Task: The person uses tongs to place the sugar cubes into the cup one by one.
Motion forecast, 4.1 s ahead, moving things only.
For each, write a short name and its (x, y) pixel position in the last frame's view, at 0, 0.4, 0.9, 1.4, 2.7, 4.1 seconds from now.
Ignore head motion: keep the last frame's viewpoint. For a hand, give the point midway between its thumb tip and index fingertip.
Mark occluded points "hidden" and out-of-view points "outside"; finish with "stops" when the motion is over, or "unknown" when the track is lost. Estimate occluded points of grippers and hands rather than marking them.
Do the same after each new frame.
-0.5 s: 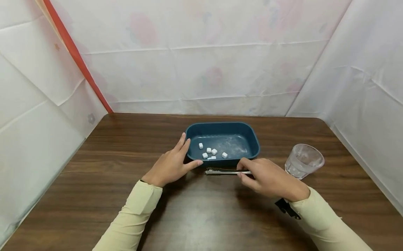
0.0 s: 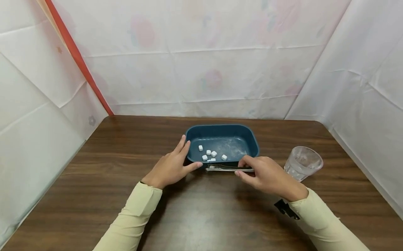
metal tongs: (230, 168) (232, 164) (234, 157) (237, 156) (245, 155) (244, 155)
right hand: (232, 172) (233, 169) (233, 162) (235, 160) (241, 158) (240, 157)

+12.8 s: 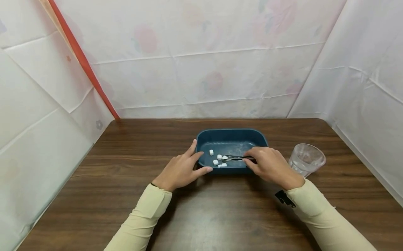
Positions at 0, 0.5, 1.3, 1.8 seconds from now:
metal tongs: (242, 158) (243, 158) (247, 155) (253, 150)
white sugar cube: (225, 158) (225, 157) (227, 154) (233, 149)
right hand: (238, 160) (239, 160) (241, 158) (249, 154)

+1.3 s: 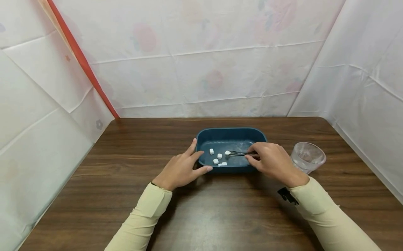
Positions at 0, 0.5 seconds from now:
right hand: (241, 157) (249, 153)

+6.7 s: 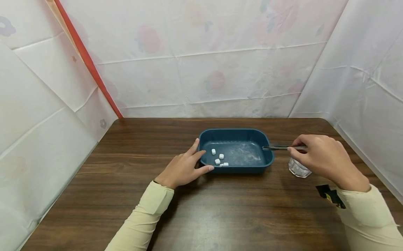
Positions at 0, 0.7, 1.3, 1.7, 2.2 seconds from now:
metal tongs: (285, 147) (279, 150) (272, 151) (266, 155) (260, 157)
right hand: (287, 150) (280, 152) (272, 155) (266, 158) (260, 160)

